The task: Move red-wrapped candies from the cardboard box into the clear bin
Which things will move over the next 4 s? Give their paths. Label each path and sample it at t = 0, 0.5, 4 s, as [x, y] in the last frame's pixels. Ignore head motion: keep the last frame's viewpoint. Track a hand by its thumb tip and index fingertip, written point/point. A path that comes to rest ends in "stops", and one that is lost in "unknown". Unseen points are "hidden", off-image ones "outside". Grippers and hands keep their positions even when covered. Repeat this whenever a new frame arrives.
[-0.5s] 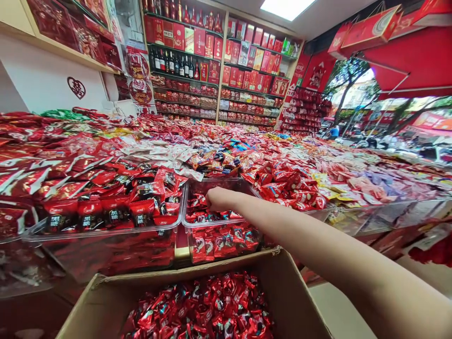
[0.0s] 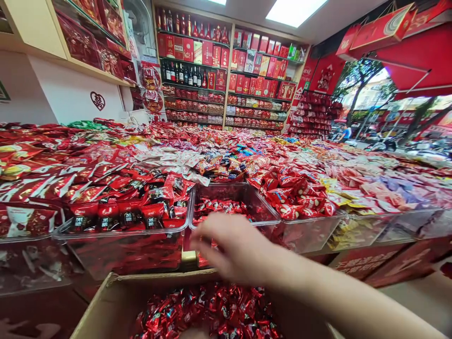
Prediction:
right hand: [195, 245]/[196, 246] [228, 317]/[225, 302] outside/[221, 311]

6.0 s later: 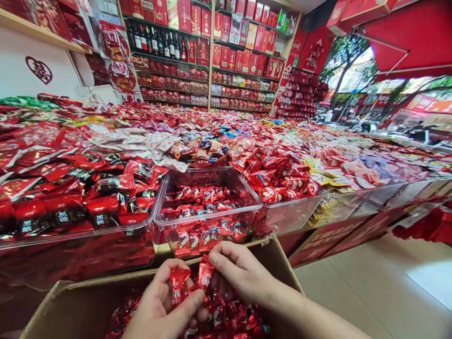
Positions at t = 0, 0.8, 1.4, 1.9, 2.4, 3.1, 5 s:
red-wrapped candy with white print: [205, 274] [205, 273] [213, 243] hidden hidden hidden hidden
red-wrapped candy with white lettering: hidden [167, 282] [183, 283] [198, 284] [193, 290] [216, 298] hidden
right hand: [207, 257]/[209, 271] [215, 267]/[204, 263] [216, 245]/[218, 244] [167, 213]/[177, 210] [194, 273]/[179, 270] [217, 281]/[215, 280] outside/[205, 309]

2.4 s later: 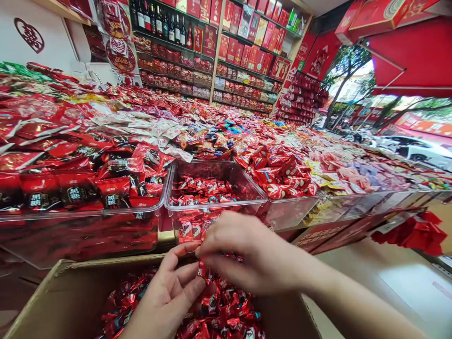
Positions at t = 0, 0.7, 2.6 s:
red-wrapped candy with white lettering: [203, 269] [219, 280] hidden
left hand: [211, 272]/[199, 244] [219, 275]/[219, 270] [208, 313]/[206, 309]
right hand: [208, 252]/[193, 249] [221, 265]/[218, 264] outside/[205, 290]

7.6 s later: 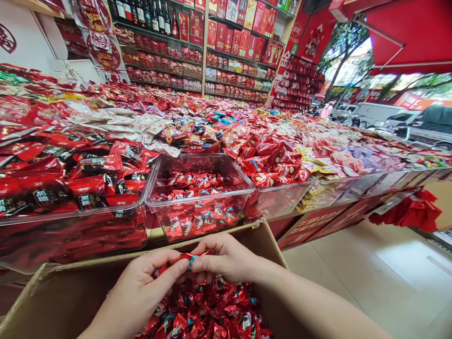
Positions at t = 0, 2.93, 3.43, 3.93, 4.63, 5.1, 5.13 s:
right hand: [193, 266]/[189, 267] [191, 228]/[190, 216] [183, 193]/[187, 190] [202, 334]/[197, 297] [197, 287]/[201, 270] [198, 284]/[210, 272] [198, 279]/[209, 270]

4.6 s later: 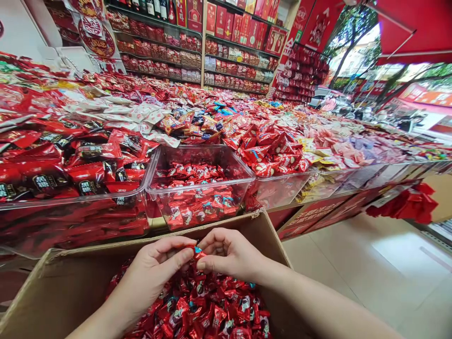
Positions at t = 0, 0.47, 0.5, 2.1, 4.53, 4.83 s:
left hand: [195, 252]/[198, 245] [196, 253]/[193, 243] [196, 253]/[192, 243] [203, 308]/[218, 294] [187, 338]/[196, 316] unknown
right hand: [197, 270]/[201, 255] [198, 267]/[210, 256] [198, 263]/[209, 255] [189, 217]/[192, 210] [148, 210]/[145, 212] [205, 332]/[197, 299]

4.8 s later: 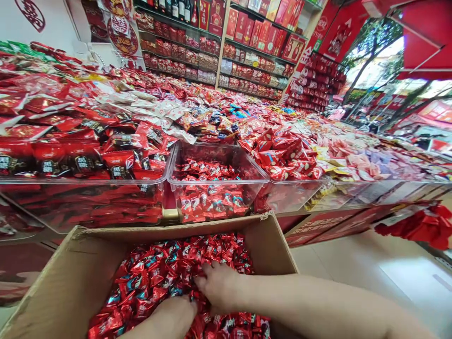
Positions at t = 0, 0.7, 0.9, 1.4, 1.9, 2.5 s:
small bunch of red-wrapped candies: hidden [207, 250] [202, 247] [207, 245] [204, 243] [197, 244]
right hand: [206, 324]/[200, 292] [204, 274]/[204, 246] [213, 249]/[215, 224] [217, 252]/[214, 238] [218, 234]/[216, 242] [213, 242]/[210, 235]

